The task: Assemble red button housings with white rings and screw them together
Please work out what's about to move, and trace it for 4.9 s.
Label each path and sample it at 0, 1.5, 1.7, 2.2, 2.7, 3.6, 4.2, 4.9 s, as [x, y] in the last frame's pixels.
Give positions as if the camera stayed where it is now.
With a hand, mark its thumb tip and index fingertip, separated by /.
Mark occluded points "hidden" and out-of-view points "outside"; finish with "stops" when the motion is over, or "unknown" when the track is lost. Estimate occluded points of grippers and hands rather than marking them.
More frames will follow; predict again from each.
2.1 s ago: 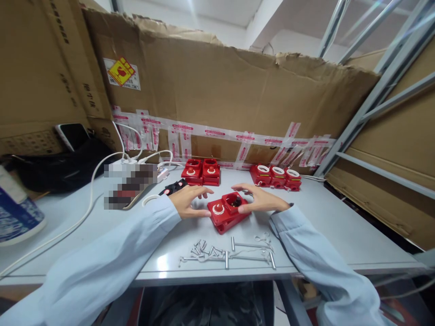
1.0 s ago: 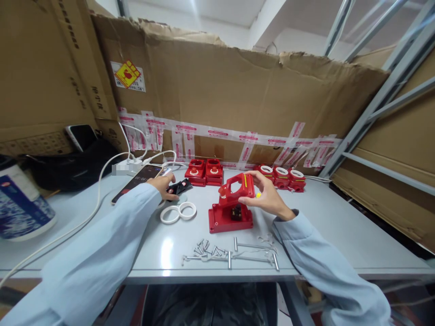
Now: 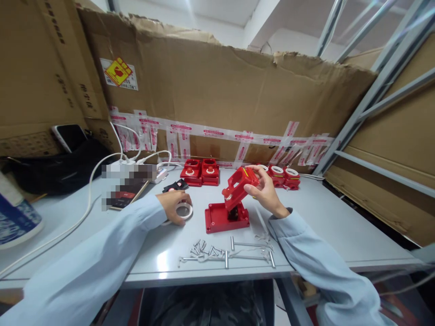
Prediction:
red housing cover: [240, 187] [232, 193] [232, 193] [232, 195] [232, 194] [237, 214] [233, 213] [232, 211]
white plastic ring: [184, 210] [217, 192] [218, 191] [218, 192] [218, 192] [223, 204] [222, 201] [221, 199]
left hand: [183, 223]/[190, 206] [224, 209]/[226, 178] [223, 205]/[226, 176] [221, 206]/[224, 178] [222, 206]/[224, 178] [220, 216]/[233, 194] [222, 212]/[226, 188] [221, 208]/[225, 182]
right hand: [243, 186]/[247, 169] [224, 215]/[237, 176] [224, 214]/[237, 176] [225, 216]/[237, 177] [226, 215]/[237, 178] [236, 188]/[228, 190] [233, 193]/[230, 186] [233, 196]/[230, 183]

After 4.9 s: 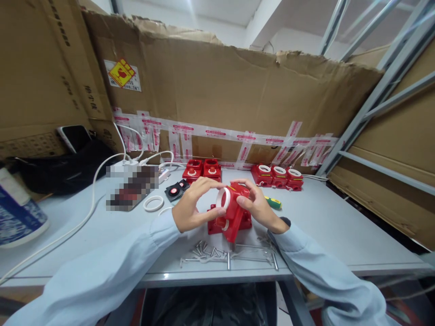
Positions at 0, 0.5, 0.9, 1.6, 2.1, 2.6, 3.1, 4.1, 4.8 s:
red housing cover: [235, 212] [235, 211] [234, 211] [234, 211] [234, 211] [238, 217] [233, 217] [249, 224] [235, 227]
white plastic ring: [224, 200] [224, 200] [224, 201] [222, 203] [223, 201] [225, 205] [223, 202] [232, 210] [227, 210]
left hand: [224, 210]/[228, 183] [220, 211]/[234, 193] [216, 211]/[233, 198] [222, 212]/[224, 191] [220, 211]/[224, 192] [223, 216]/[227, 195] [223, 214]/[225, 191] [225, 221]/[238, 208] [223, 224]/[231, 197]
right hand: [235, 197]/[233, 184] [236, 197]/[233, 183] [234, 198]/[233, 183] [233, 202]/[232, 183] [234, 200]/[232, 184] [235, 197]/[232, 190] [234, 197]/[231, 188] [241, 185]/[229, 206] [238, 194]/[234, 203]

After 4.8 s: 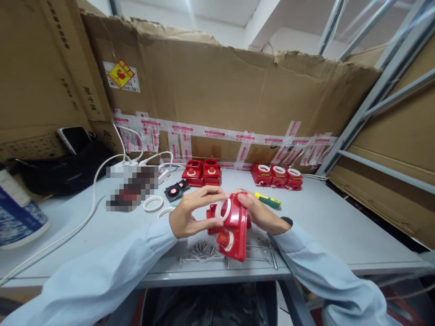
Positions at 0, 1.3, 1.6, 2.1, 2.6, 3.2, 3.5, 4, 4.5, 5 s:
red housing cover: [234, 226] [250, 184] [250, 187] [243, 196] [238, 197] [239, 193] [240, 183] [236, 181] [234, 184] [234, 185]
white plastic ring: [226, 209] [244, 178] [248, 181] [246, 193] [241, 194] [242, 190] [247, 180] [245, 179] [243, 181] [242, 182]
black plate with red button: [173, 191] [174, 188] [174, 189] [228, 206] [226, 210] stops
left hand: [222, 223]/[230, 196] [179, 193]/[176, 182] [177, 194]/[176, 183] [230, 216]/[234, 202] [226, 219]/[232, 205] [227, 221]/[234, 203] [210, 197]/[216, 188] [177, 205]/[176, 198] [181, 202]/[181, 195] [182, 204]/[180, 197]
right hand: [237, 193]/[233, 203] [244, 189]/[254, 174] [247, 193]/[256, 183] [242, 209]/[249, 194] [238, 208]/[244, 194] [238, 204]/[246, 189] [240, 195]/[248, 178] [239, 195]/[245, 175] [238, 197]/[244, 176] [237, 198]/[243, 177]

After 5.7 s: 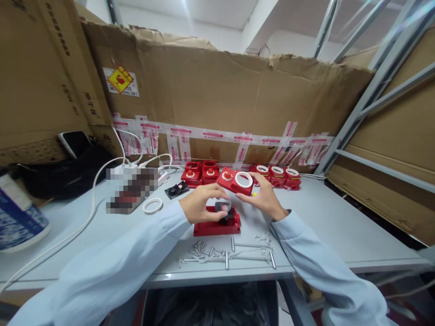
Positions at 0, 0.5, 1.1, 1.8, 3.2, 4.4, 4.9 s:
red housing cover: [236, 181] [235, 182] [235, 182] [235, 182] [219, 207] [218, 213] [218, 213]
white plastic ring: [244, 179] [243, 180] [242, 180] [243, 180] [226, 200] [225, 206] [225, 206]
left hand: [225, 213]/[231, 201] [227, 214]/[233, 203] [227, 214]/[232, 204] [227, 215]/[233, 204] [217, 221]/[224, 191] [216, 227]/[223, 199] [216, 227]/[223, 199]
right hand: [237, 194]/[245, 175] [237, 195]/[244, 175] [237, 196]/[244, 176] [237, 195]/[244, 176] [230, 224]/[225, 206] [233, 222]/[225, 210] [232, 222]/[224, 210]

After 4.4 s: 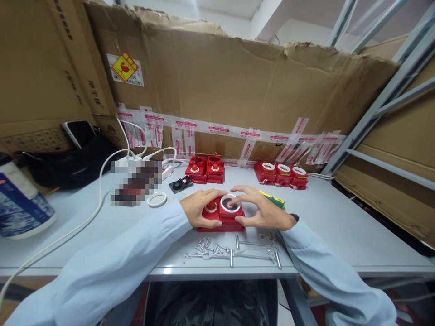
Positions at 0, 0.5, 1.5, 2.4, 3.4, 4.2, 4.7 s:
white plastic ring: [230, 203] [230, 203] [230, 204] [230, 206] [227, 202] [221, 200] [221, 200]
green and yellow screwdriver: [268, 197] [268, 197] [268, 197] [268, 197] [273, 170] [240, 211] [242, 208]
left hand: [221, 224]/[229, 196] [220, 224]/[228, 196] [223, 229]/[228, 198] [233, 229]/[235, 201] [226, 225]/[229, 196] [220, 222]/[224, 196] [221, 223]/[224, 195]
right hand: [239, 220]/[230, 207] [238, 220]/[230, 207] [238, 222]/[231, 208] [238, 227]/[231, 203] [277, 171]/[276, 168] [237, 200]/[241, 206] [241, 196]/[246, 202]

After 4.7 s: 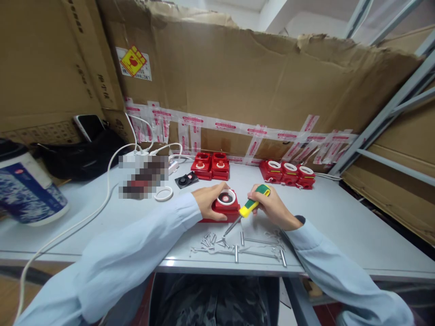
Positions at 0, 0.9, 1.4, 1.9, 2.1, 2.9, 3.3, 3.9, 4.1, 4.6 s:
green and yellow screwdriver: [249, 206] [266, 188] [271, 179] [262, 190] [263, 190] [263, 182] stops
small silver screw: [222, 239] [234, 211] [241, 191] [235, 211] [236, 210] [235, 192] stops
right hand: [247, 194]/[252, 200] [269, 175]/[271, 181] [275, 169]/[279, 175] [263, 180]/[267, 185] [265, 178]/[268, 183] [267, 173]/[270, 178] [266, 173]/[270, 180] [268, 171]/[272, 176] [264, 172]/[269, 178] [261, 173]/[267, 176]

